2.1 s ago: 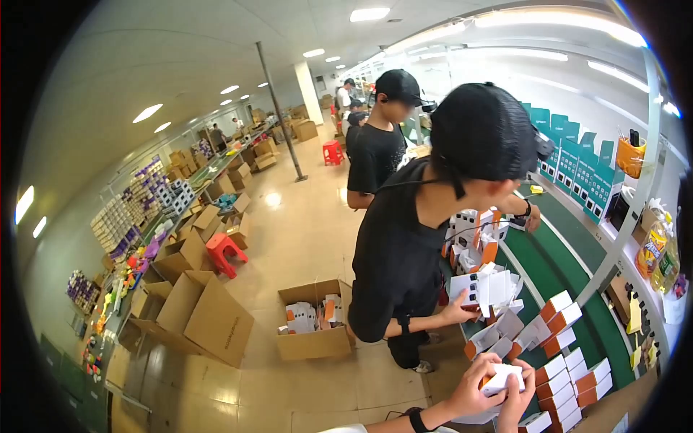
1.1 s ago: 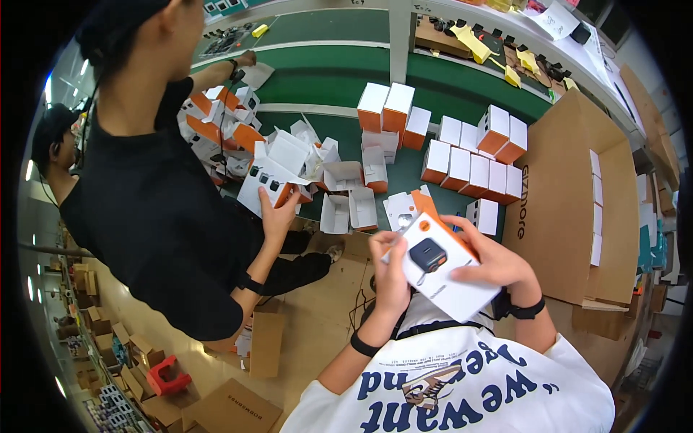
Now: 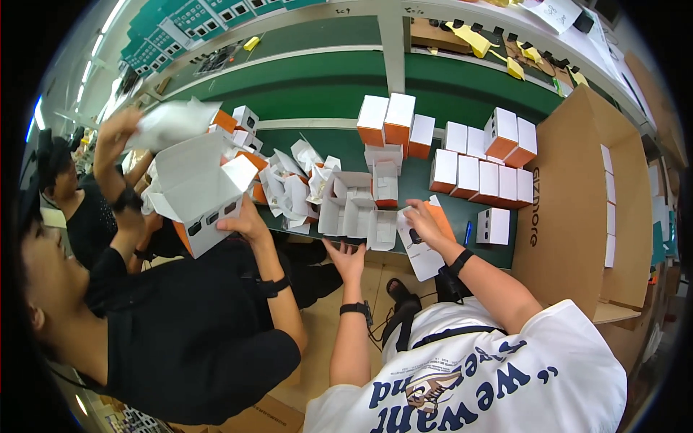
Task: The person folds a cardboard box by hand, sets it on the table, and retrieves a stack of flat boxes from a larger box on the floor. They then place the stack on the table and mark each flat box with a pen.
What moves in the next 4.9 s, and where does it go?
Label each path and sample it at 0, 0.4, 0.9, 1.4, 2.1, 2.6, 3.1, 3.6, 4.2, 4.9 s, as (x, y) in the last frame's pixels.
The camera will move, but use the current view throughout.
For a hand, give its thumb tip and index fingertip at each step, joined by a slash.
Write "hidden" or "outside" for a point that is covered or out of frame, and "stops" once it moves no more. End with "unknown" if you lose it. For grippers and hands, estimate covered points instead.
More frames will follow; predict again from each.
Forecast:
white and orange folding box: (426, 237) (427, 240) (445, 238) (444, 250) (400, 300) (393, 311) (413, 310) (418, 294) (433, 266) (430, 265)
left hand: (364, 242)/(326, 235) (401, 256)/(390, 252) (413, 249)/(405, 256) (445, 258)/(434, 232) (411, 314)/(368, 278) (408, 315)/(366, 313) (423, 312)/(382, 305) (428, 286)/(392, 282) (449, 275)/(426, 271) (448, 277)/(407, 254)
right hand: (406, 214)/(410, 202) (427, 237)/(435, 207) (460, 222)/(467, 206) (457, 235)/(471, 211) (402, 316)/(414, 273) (409, 321)/(418, 285) (438, 298)/(418, 274) (440, 276)/(442, 278) (440, 262)/(443, 225) (445, 274)/(435, 230)

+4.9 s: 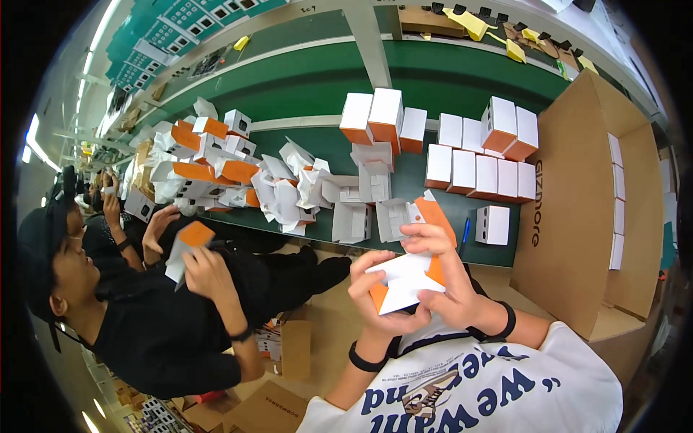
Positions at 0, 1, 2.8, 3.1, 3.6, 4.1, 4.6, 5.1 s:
white and orange folding box: (406, 284) (324, 227) (322, 242) stops
white and orange folding box: (433, 218) (421, 238) (407, 283) (403, 297) (398, 303) (408, 304) (394, 319) (380, 320)
left hand: (430, 292)/(382, 272) (319, 240)/(332, 236) (421, 323)/(371, 248) (420, 334)/(373, 283) (413, 330)/(362, 294) (439, 329)/(391, 310) (422, 334)/(378, 324) (368, 335)/(343, 313)
right hand: (423, 292)/(411, 247) (415, 239)/(429, 200) (406, 314)/(437, 267) (404, 323)/(430, 283) (398, 317)/(418, 293) (412, 308)/(421, 287) (411, 320)/(405, 289) (400, 349)/(397, 297)

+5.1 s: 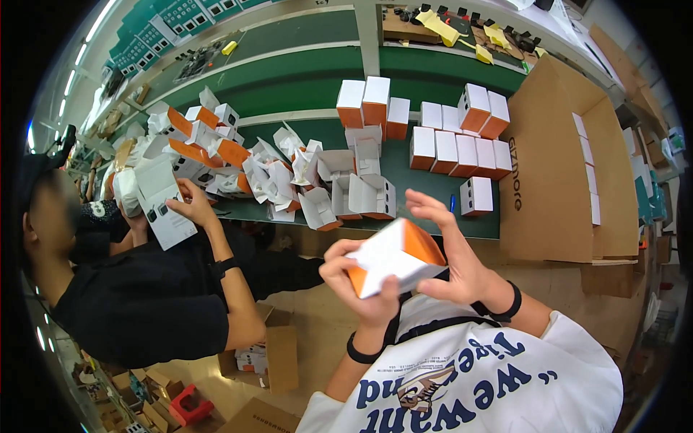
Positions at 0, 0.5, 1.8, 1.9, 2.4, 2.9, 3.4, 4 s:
white and orange folding box: (394, 259) (415, 207) hidden hidden hidden hidden hidden hidden
stack of flat white and orange boxes: hidden hidden (253, 361) (253, 361) (253, 361) (253, 361) (264, 365) (270, 366)
left hand: (387, 271)/(355, 259) (366, 307)/(351, 301) (377, 388)/(383, 383) (377, 394)/(383, 390) (331, 418)/(343, 418) (290, 413)/(281, 415) (286, 416)/(275, 416) (285, 413)/(273, 413)
right hand: (422, 280)/(413, 220) (407, 194)/(419, 186) (377, 280)/(382, 277) (335, 302)/(339, 299) (299, 366)/(306, 361) (268, 359)/(262, 345) (275, 358)/(264, 344) (280, 361)/(276, 348)

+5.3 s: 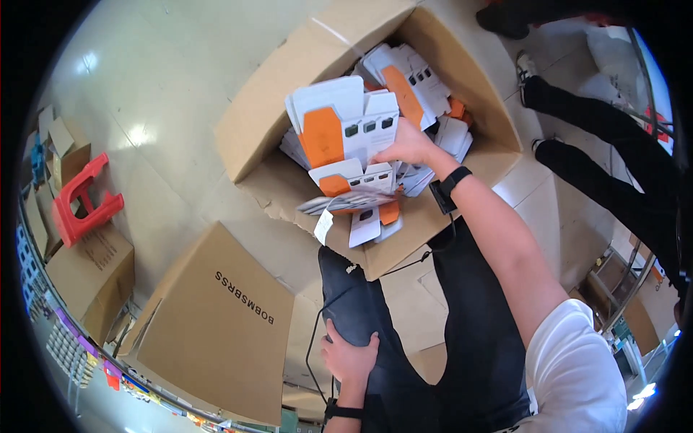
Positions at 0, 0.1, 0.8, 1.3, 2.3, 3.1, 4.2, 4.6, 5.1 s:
stack of flat white and orange boxes: (346, 135) (367, 130) (608, 254) hidden (631, 389) hidden hidden hidden hidden
left hand: (373, 336)/(327, 320) (380, 337)/(336, 322) (386, 371)/(352, 313) outside/(590, 415) (619, 384)/(627, 354) (673, 295)/(670, 275) unknown
right hand: (377, 162)/(371, 136) (391, 157)/(386, 125) (584, 244)/(565, 194) outside/(604, 407) (629, 370)/(635, 358) (669, 285)/(667, 274) unknown

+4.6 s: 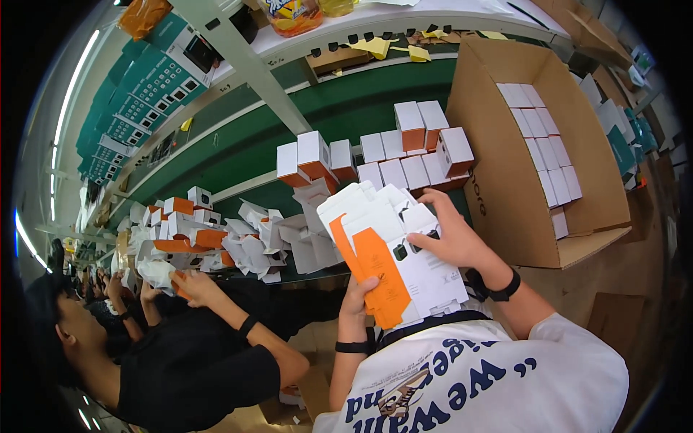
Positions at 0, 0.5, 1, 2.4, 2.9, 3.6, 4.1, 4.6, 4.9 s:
stack of flat white and orange boxes: (390, 254) (381, 265) (378, 280) (406, 240) (405, 240) (407, 240) (414, 256) (409, 239) (408, 240)
blue pen: hidden hidden (419, 223) (477, 252) (459, 256) (462, 243) (477, 213) (460, 236) (449, 239)
flat white and orange box: hidden hidden hidden (413, 252) (414, 257) (414, 249) (416, 201) (371, 178) (371, 178)
left hand: (374, 279)/(381, 255) (336, 272)/(357, 253) (359, 291)/(362, 272) (414, 252)/(378, 239) (414, 253)/(384, 240) (413, 251)/(385, 239) (405, 250)/(376, 244) (411, 246)/(394, 231) (412, 248)/(396, 232)
right hand: (412, 240)/(421, 202) (419, 266)/(422, 215) (412, 228)/(419, 226) (456, 242)/(454, 240) (433, 258)/(443, 258) (435, 245)/(448, 234) (441, 201)/(455, 196) (436, 235)/(438, 238) (424, 242)/(435, 243)

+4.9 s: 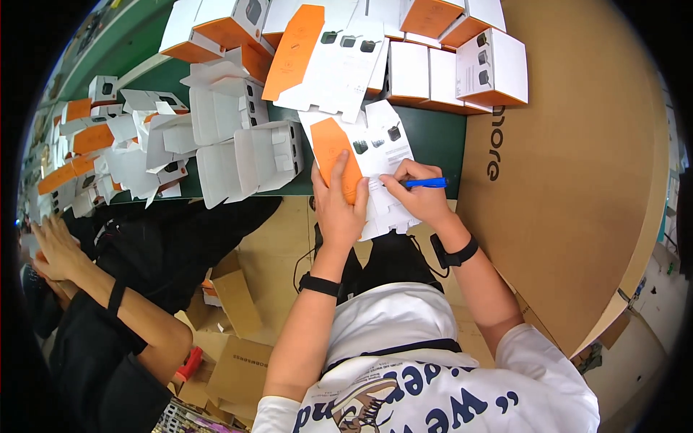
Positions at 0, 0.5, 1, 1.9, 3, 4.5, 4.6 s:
blue pen: (422, 183) (442, 186) (443, 173) (425, 183) (467, 219) (439, 209) (439, 204)
flat white and orange box: (364, 171) (360, 172) (369, 178) (266, 55) stops
flat white and orange box: hidden hidden hidden (369, 167) (406, 180) (327, 64) (327, 64)
left hand: (364, 181)/(344, 151) (363, 179)/(342, 149) (353, 186)/(325, 156) (375, 191)/(346, 158) (354, 190)/(345, 162) (367, 189)/(340, 163) (368, 189)/(340, 163)
right hand: (385, 179)/(401, 185) (403, 162)/(417, 161) (402, 173)/(427, 167) (391, 174)/(398, 180) (451, 196)/(465, 201) (394, 183)/(415, 187) (396, 180)/(418, 182)

